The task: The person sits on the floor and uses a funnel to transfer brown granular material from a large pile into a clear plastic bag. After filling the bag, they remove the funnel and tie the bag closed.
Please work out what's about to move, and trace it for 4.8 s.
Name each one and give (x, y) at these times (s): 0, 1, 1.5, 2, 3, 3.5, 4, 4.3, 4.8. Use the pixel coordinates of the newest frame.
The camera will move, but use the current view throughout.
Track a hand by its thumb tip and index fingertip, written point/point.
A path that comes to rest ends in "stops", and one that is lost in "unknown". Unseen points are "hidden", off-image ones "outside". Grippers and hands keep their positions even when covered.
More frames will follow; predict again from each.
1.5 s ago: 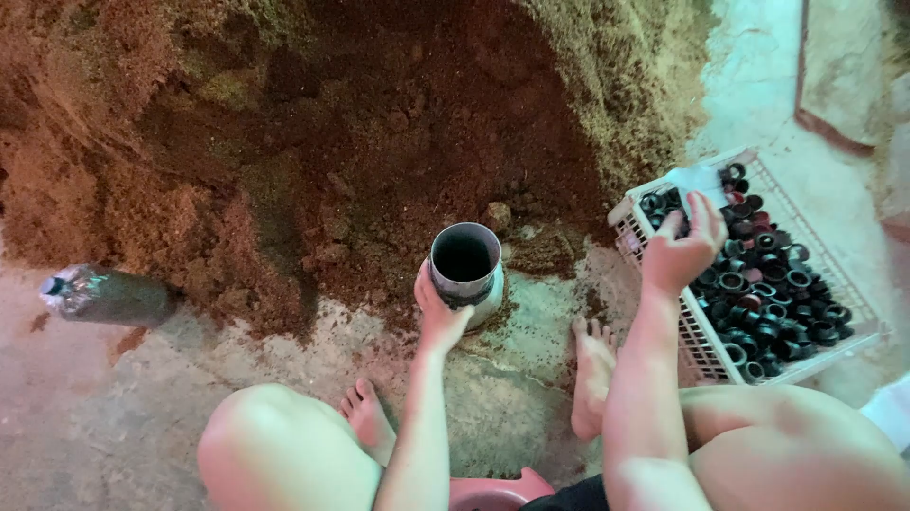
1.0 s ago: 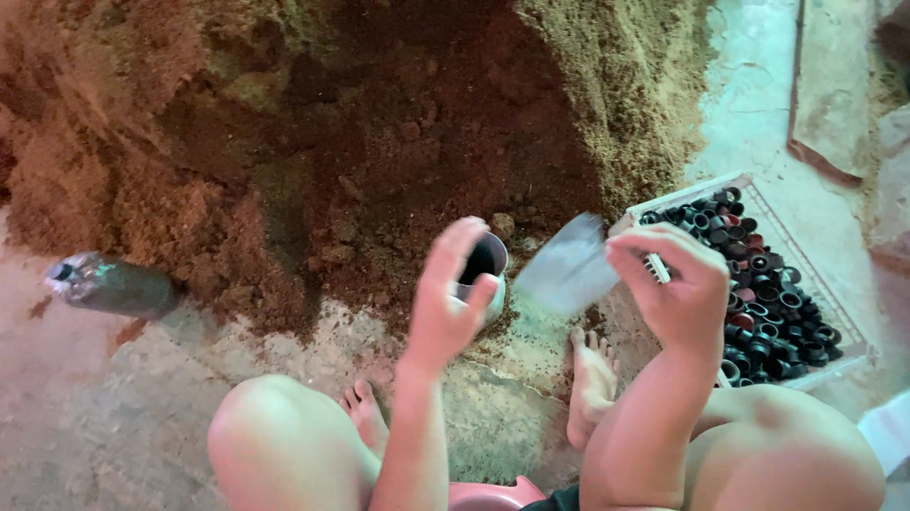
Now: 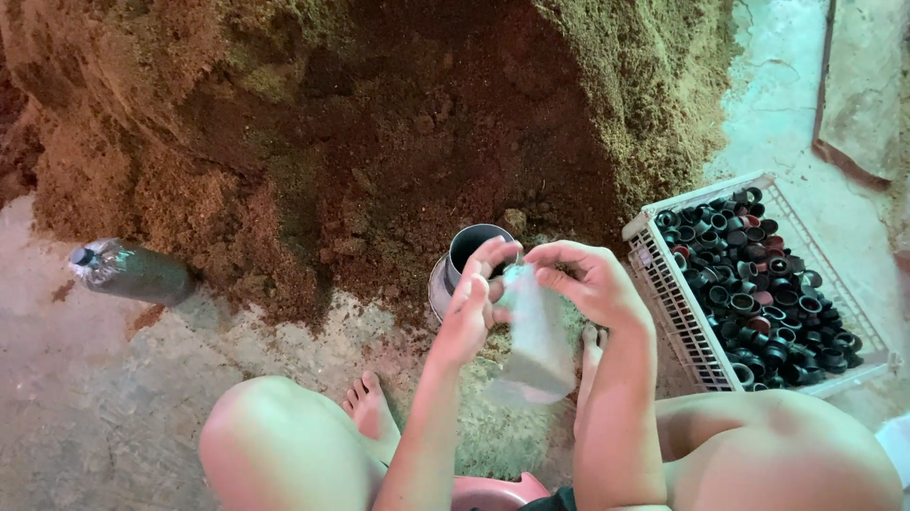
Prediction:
clear plastic bag: (535, 334) (511, 335) (503, 296) (498, 306) (539, 302) (467, 254) (487, 247) (508, 232) (471, 215)
left hand: (482, 266)/(509, 243) (468, 272)/(477, 278) (458, 266)/(465, 252) (452, 268)/(453, 254) (506, 275)/(520, 300) (455, 255)/(478, 260) (456, 249)/(444, 267) (457, 250)/(491, 248) (490, 258)/(501, 259)
right hand: (532, 272)/(526, 260) (525, 262)/(521, 268) (520, 246)/(513, 251) (527, 259)/(521, 267) (568, 232)/(560, 240) (475, 272)/(496, 241) (519, 231)/(524, 243) (545, 211)/(531, 217) (510, 220)/(496, 213)

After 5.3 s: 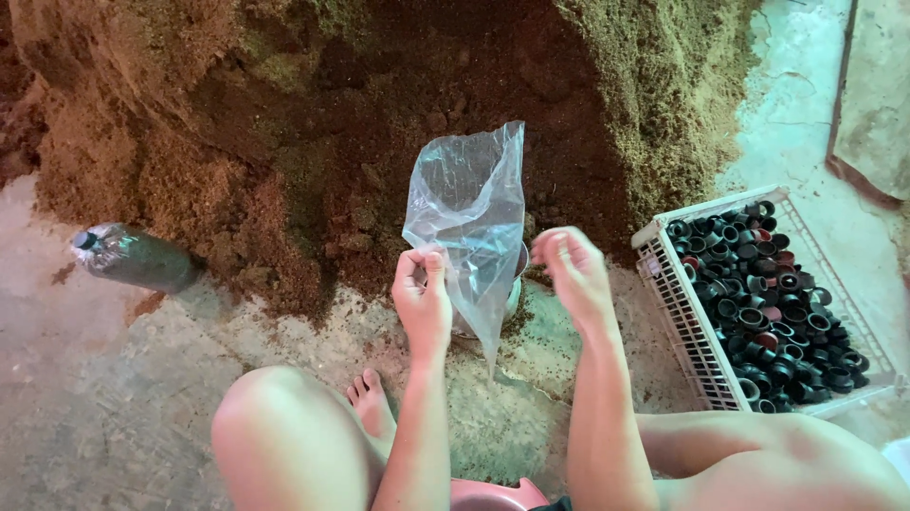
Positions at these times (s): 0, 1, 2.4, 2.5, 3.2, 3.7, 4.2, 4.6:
clear plastic bag: (471, 227) (472, 204) (590, 280) (593, 282) (607, 261) (596, 251) (581, 270) (639, 341)
left hand: (433, 247)/(442, 258) (457, 258)/(478, 270) (517, 337)/(521, 298) (512, 336)/(514, 305) (519, 323)/(491, 297) (479, 311)/(466, 314) (495, 377)/(491, 377) (485, 268)/(504, 261)
right hand: (556, 230)/(535, 243) (479, 256)/(475, 261) (646, 258)/(641, 258) (655, 260)/(649, 271) (693, 240)/(670, 270) (662, 232)/(711, 225) (680, 231)/(665, 237) (627, 244)/(620, 254)

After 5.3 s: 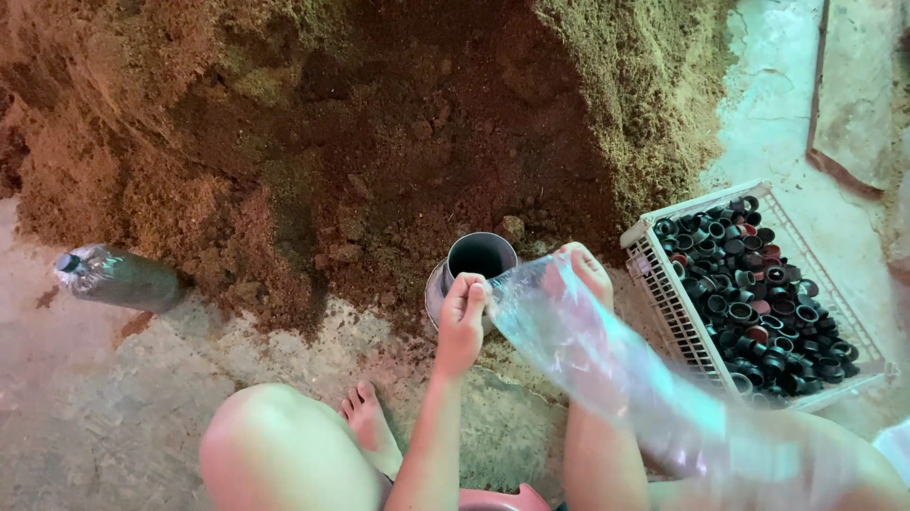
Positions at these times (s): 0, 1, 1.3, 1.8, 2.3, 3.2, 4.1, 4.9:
metal funnel with gray pipe spout: (475, 281) (475, 276) (473, 278) (480, 302) stops
clear plastic bag: (626, 376) (568, 348) (559, 334) (485, 367) (492, 404) (490, 387) (445, 384) (494, 355)
left hand: (480, 283)/(489, 298) (441, 268)/(450, 268) (441, 264)/(455, 242) (447, 269)/(473, 261) (446, 284)/(461, 269) (448, 289)/(463, 278) (443, 286)/(459, 277) (442, 286)/(458, 286)
right hand: (551, 253)/(540, 265) (514, 246)/(504, 243) (511, 253)/(499, 250) (532, 275)/(503, 270) (535, 285)/(501, 270) (544, 274)/(508, 272) (525, 303)/(507, 268) (522, 275)/(508, 269)

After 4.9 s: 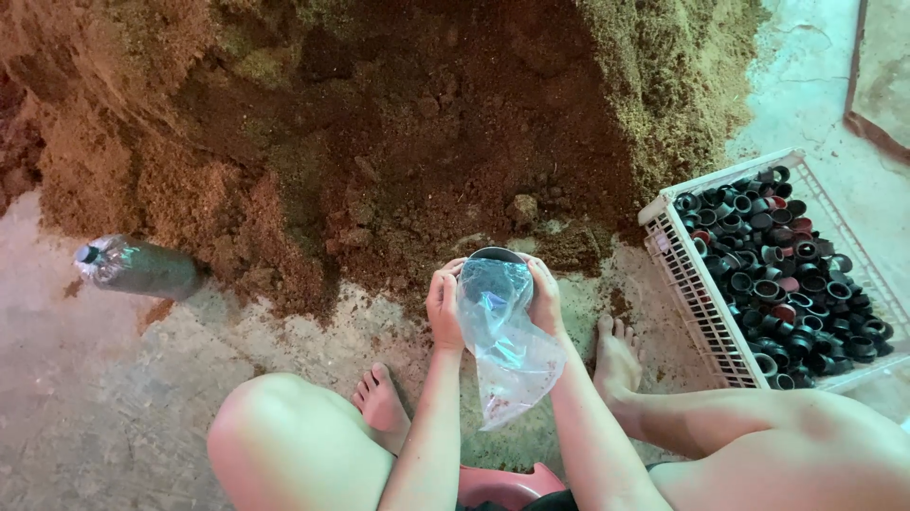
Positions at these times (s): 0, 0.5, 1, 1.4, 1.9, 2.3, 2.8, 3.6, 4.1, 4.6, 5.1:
clear plastic bag: (505, 341) (521, 349) (589, 379) (591, 391) (538, 381) (521, 400) (526, 411) (530, 419) (542, 424) (538, 432) (535, 409)
left hand: (449, 271)/(466, 271) (448, 285)/(465, 266) (460, 311)/(468, 280) (458, 322)/(467, 286) (474, 277)/(480, 278) (476, 278)/(489, 259) (477, 287)/(496, 282) (480, 294)/(500, 286) (488, 295)/(507, 291) (490, 300)/(502, 298) (483, 285)/(465, 281)
right hand: (533, 258)/(519, 251) (530, 257)/(510, 252) (537, 254)/(517, 249) (548, 262)/(528, 259) (537, 250)/(518, 249) (538, 271)/(510, 260) (531, 280)/(504, 273) (553, 278)/(504, 278) (528, 289)/(510, 285) (523, 291)/(507, 290) (524, 262)/(522, 285)

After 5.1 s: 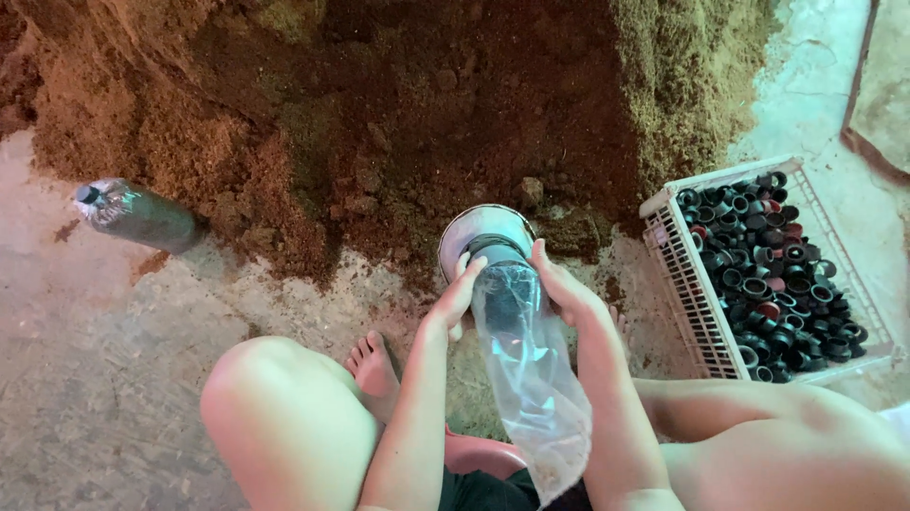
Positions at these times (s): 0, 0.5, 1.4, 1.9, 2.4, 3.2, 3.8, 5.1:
metal funnel with gray pipe spout: (495, 257) (465, 218) (462, 200) (463, 204) (483, 208) (474, 185) (439, 303) (383, 184)
clear plastic bag: (529, 376) (506, 375) (497, 363) (511, 360) (508, 371) (507, 339) (492, 434) (430, 293)
left hand: (490, 254)/(470, 252) (476, 261)/(439, 248) (478, 240)/(432, 228) (484, 227)/(439, 224) (484, 254)/(455, 237) (488, 240)/(450, 221) (470, 374)/(419, 338) (413, 242)/(370, 223)
right hand: (532, 234)/(525, 260) (497, 269)/(502, 241) (484, 237)/(497, 221) (483, 234)/(491, 231) (479, 240)/(516, 242) (479, 230)/(507, 219) (456, 385)/(463, 334) (370, 237)/(416, 197)

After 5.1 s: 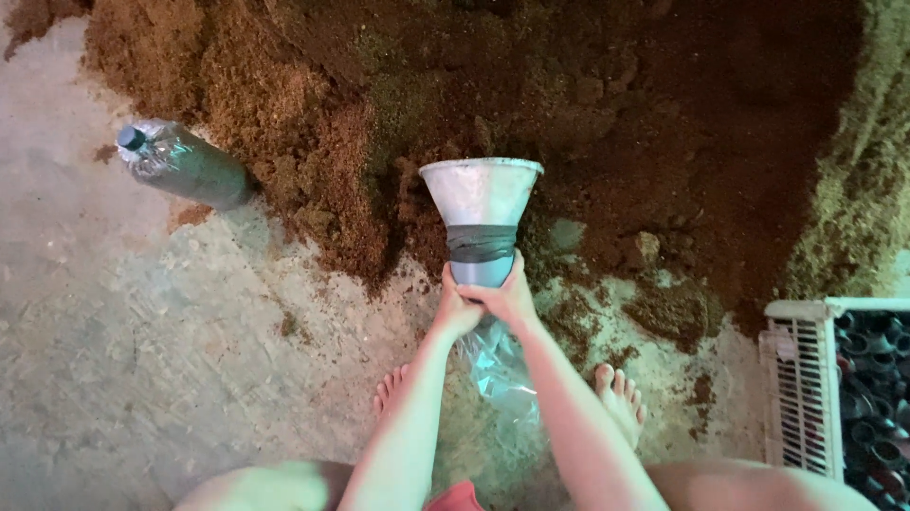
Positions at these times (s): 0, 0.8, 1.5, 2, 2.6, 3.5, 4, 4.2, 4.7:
metal funnel with gray pipe spout: (481, 227) (499, 217) (495, 160) (505, 153) (518, 152) (639, 81) (656, 115) (662, 113) (693, 84)
clear plastic bag: (500, 369) (518, 352) (506, 296) (508, 287) (516, 287) (556, 306) (583, 295) (584, 279) (590, 303)
left hand: (497, 305)/(451, 261) (533, 283)/(474, 238) (516, 226)/(468, 182) (520, 213)/(471, 173) (530, 226)/(478, 171) (631, 255)/(544, 107) (619, 277)/(558, 121) (613, 278)/(562, 130) (648, 295)/(581, 107)
right hand: (452, 291)/(511, 248) (478, 273)/(527, 226) (474, 223)/(523, 195) (490, 215)/(521, 185) (494, 229)/(526, 177) (577, 201)/(650, 107) (592, 246)/(676, 130) (600, 232)/(671, 121) (617, 234)/(711, 110)

